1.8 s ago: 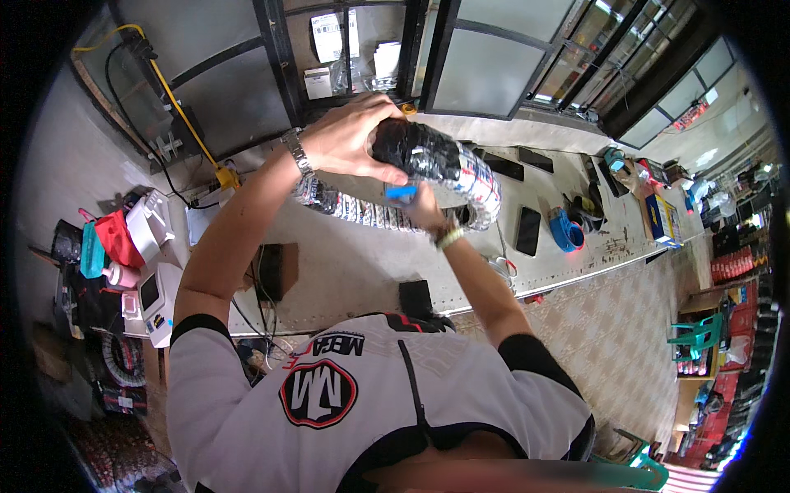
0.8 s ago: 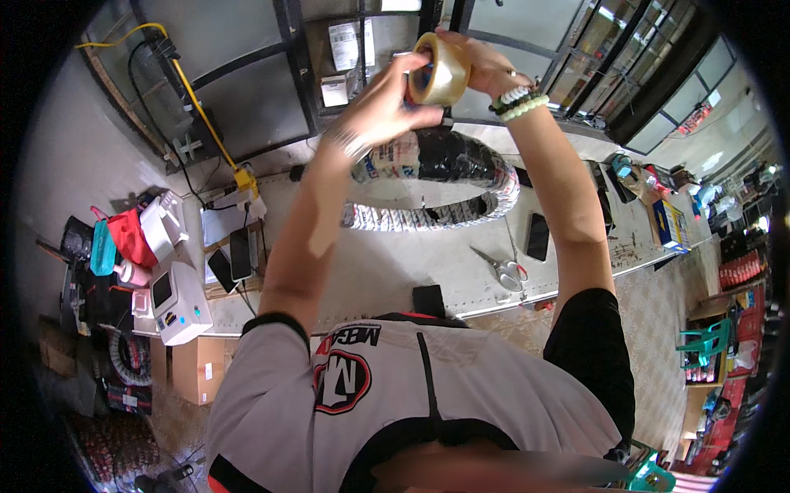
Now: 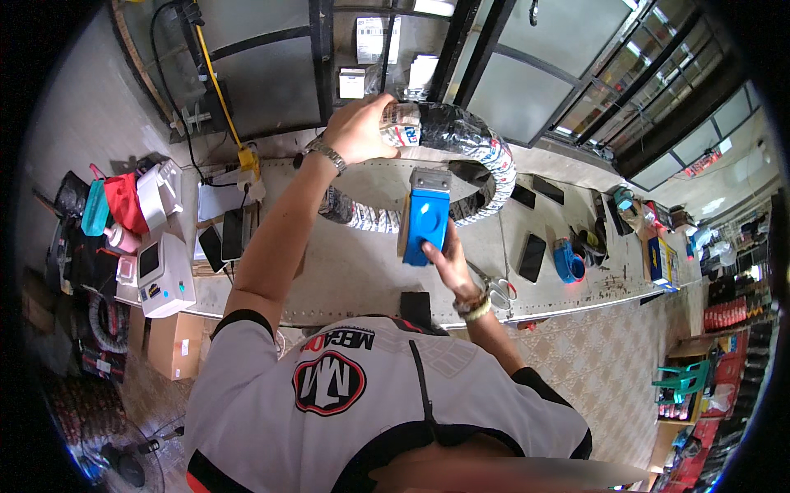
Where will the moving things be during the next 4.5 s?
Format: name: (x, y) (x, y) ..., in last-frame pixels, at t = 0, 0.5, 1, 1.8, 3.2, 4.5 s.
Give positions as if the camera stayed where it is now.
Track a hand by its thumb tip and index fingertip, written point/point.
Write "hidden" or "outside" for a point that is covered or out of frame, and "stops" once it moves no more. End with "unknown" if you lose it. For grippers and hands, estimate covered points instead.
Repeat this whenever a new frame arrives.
tire wrapped in printed plastic: (454, 129) (451, 170) (451, 170) (493, 162) (494, 138) (493, 159)
blue dispenser with clear tape: (426, 219) (431, 102) (448, 108) (498, 80) (445, 235) (496, 294)
left hand: (392, 155)/(389, 107) (448, 90)/(428, 67) (434, 91)/(414, 46) (451, 184)/(449, 148) (468, 133)/(464, 100) (448, 149)/(469, 108)
right hand: (422, 247)/(433, 214) (435, 118)/(421, 114) (491, 124)/(491, 136) (505, 45)/(482, 54) (429, 262)/(470, 225) (531, 293)/(509, 272)

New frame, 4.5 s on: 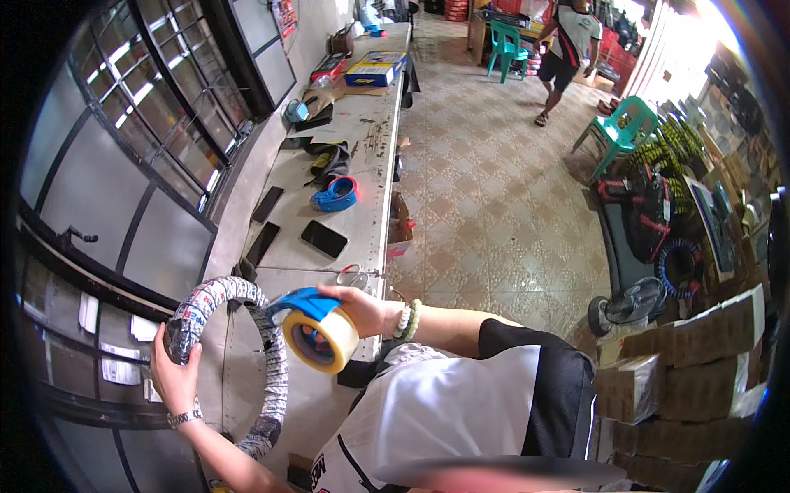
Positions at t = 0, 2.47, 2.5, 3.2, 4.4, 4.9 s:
tire wrapped in printed plastic: (204, 302) (205, 351) (205, 351) (184, 340) (246, 398) (267, 457)
blue dispenser with clear tape: (315, 328) (141, 305) (143, 301) (229, 381) (310, 293) (314, 295)
left hand: (193, 349)/(160, 323) (157, 321)/(107, 303) (163, 321)/(111, 296) (199, 377)/(155, 361) (274, 434)/(222, 427) (226, 432)/(192, 421)
right hand: (316, 291)/(297, 310) (139, 291)/(155, 254) (135, 297)/(152, 259) (218, 301)/(223, 350) (322, 304)/(306, 282) (380, 355)/(376, 354)

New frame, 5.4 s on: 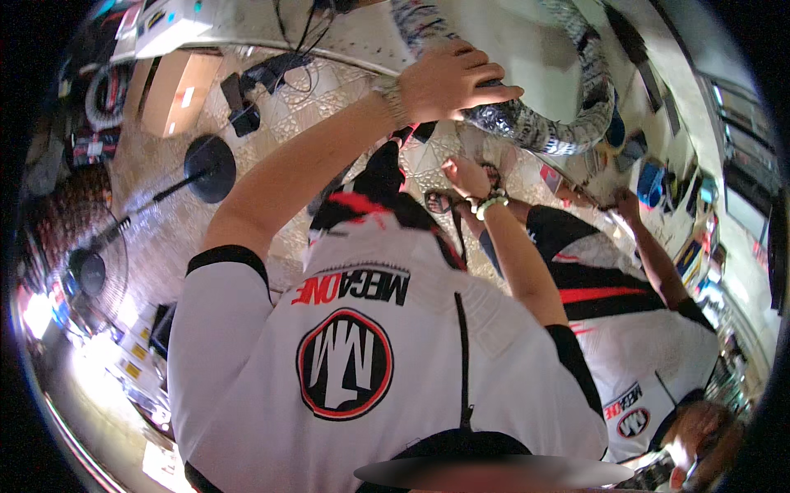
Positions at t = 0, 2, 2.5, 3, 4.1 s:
tire wrapped in printed plastic: (543, 129) (502, 62) (502, 62) (502, 62) hidden
black bubble wrap strip: hidden (742, 311) (678, 338) (619, 299) (676, 65)
right hand: (445, 169)/(449, 166) (597, 274)/(598, 268) (618, 225)/(622, 221) (605, 200)/(610, 199) (687, 79)/(709, 81)

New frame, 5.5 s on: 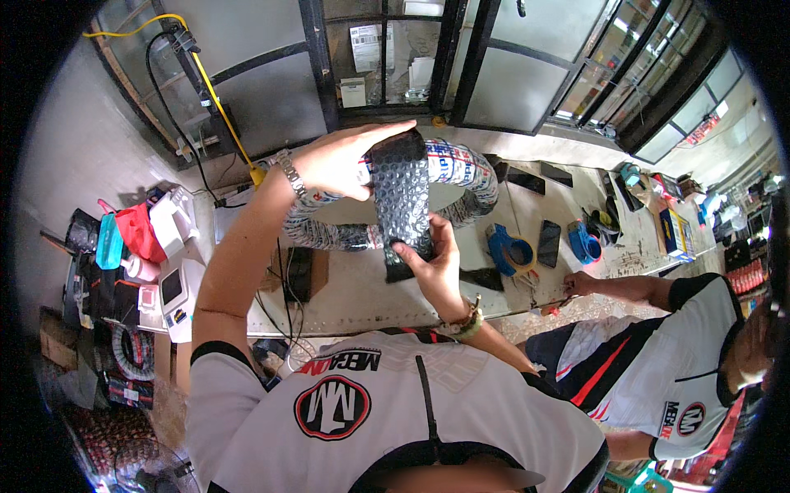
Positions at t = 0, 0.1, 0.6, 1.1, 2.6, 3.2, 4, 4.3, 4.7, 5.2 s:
tire wrapped in printed plastic: (438, 163) (446, 164) (443, 167) (448, 172) (437, 132) (451, 146) (445, 125) (450, 122) stops
black bubble wrap strip: (401, 197) (412, 204) (405, 183) (413, 163) (394, 195) (399, 186) (417, 165) (411, 166) stops
metal scissors: (528, 283) (528, 283) (528, 283) (528, 283) (528, 283) (528, 283) (528, 283) (530, 275) (528, 278) (465, 160)
left hand: (368, 191)/(412, 127) (368, 191)/(418, 123) (383, 192)/(410, 136) (407, 207)/(398, 148) (376, 146)/(389, 103) (406, 157)/(414, 108) (411, 131)/(418, 87) (412, 128)/(418, 87) (418, 129)/(419, 88) (420, 130)/(425, 89)
right hand: (393, 243)/(428, 206) (405, 245)/(437, 208) (394, 175)/(397, 162) (388, 131)/(404, 107) (390, 280)/(382, 257) (400, 236)/(390, 225) (514, 290)/(523, 282) (520, 287)/(526, 282) (523, 295)/(531, 287) (475, 188)/(486, 161)

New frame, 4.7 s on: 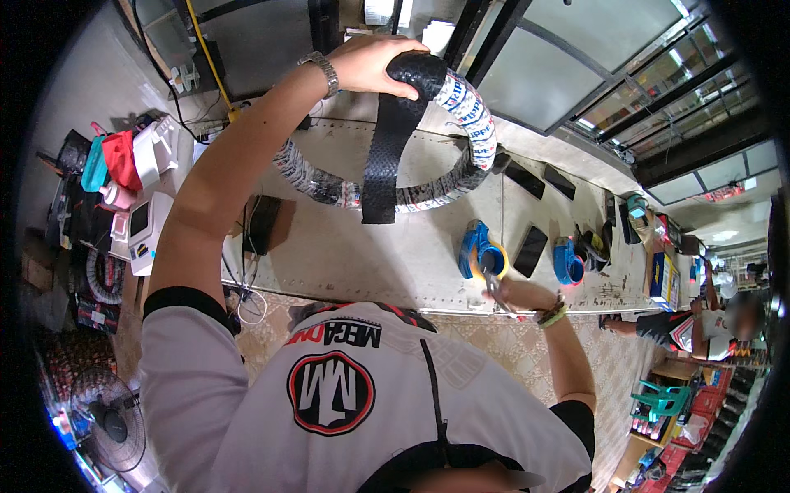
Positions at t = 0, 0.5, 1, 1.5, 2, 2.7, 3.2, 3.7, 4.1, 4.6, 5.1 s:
tire wrapped in printed plastic: (454, 96) (455, 95) (456, 94) (463, 100) (455, 92) (442, 91) (334, 198) (432, 96) (440, 98) (466, 105) (466, 103)
blue dispenser with clear tape: (483, 254) (483, 254) (483, 254) (483, 254) (483, 254) (482, 254) (464, 131) (393, 181) (439, 222) (418, 200) (417, 208)
black bubble wrap strip: (395, 129) (391, 130) (394, 133) (428, 90) (418, 73) (399, 75) (398, 76) (387, 86) (393, 90) (425, 96) (430, 96)
metal scissors: (494, 288) (443, 144) (421, 138) (433, 154) (435, 258) (446, 269) stops
left hand: (410, 96)/(424, 51) (413, 98)/(430, 53) (422, 100)/(435, 55) (428, 99)/(440, 55) (411, 91)/(423, 49) (391, 90)/(414, 43) (380, 97)/(406, 42) (374, 109)/(388, 55) (384, 103)/(413, 57) (413, 135)/(413, 101) (415, 146)/(415, 101)
right hand: (487, 300)/(499, 293) (460, 176)/(481, 149) (445, 168)/(468, 145) (445, 181)/(482, 163) (440, 269)/(454, 262) (452, 259)/(483, 242) (470, 171)/(509, 133) (430, 191)/(427, 165) (472, 224)/(446, 210) (440, 212)/(432, 201) (426, 213)/(416, 213)

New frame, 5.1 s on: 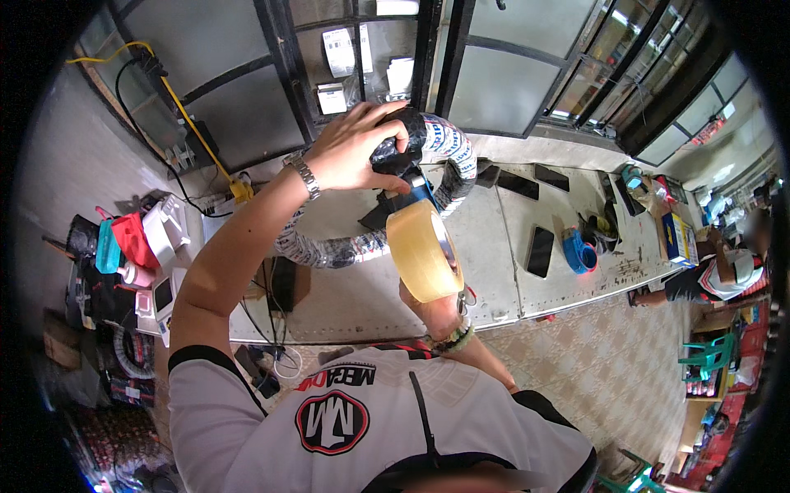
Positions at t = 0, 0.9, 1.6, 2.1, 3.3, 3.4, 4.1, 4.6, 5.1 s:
tire wrapped in printed plastic: (438, 136) (445, 143) (450, 143) (351, 249) (447, 154) (445, 154) (454, 180) stops
blue dispenser with clear tape: (421, 240) (427, 233) (437, 263) (476, 194) (429, 224) (429, 224) (403, 204) (416, 114) (435, 109)
black bubble wrap strip: (405, 138) (410, 132) (422, 136) (398, 142) (394, 146) (393, 146) (407, 167) (412, 171) (412, 171)
left hand: (403, 187)/(393, 146) (390, 166)/(396, 164) (405, 166)/(392, 149) (388, 174)/(404, 93) (369, 159)/(387, 115) (368, 159)/(387, 116) (391, 184)/(402, 137) (414, 136)/(406, 113) (425, 126)/(424, 106)
right hand: (430, 243)/(421, 245) (467, 222)/(435, 219) (458, 250)/(440, 253) (499, 188)/(495, 154) (385, 261)/(410, 207) (384, 261)/(410, 206) (383, 216)/(400, 178) (425, 141)/(402, 132) (443, 76)/(437, 88)

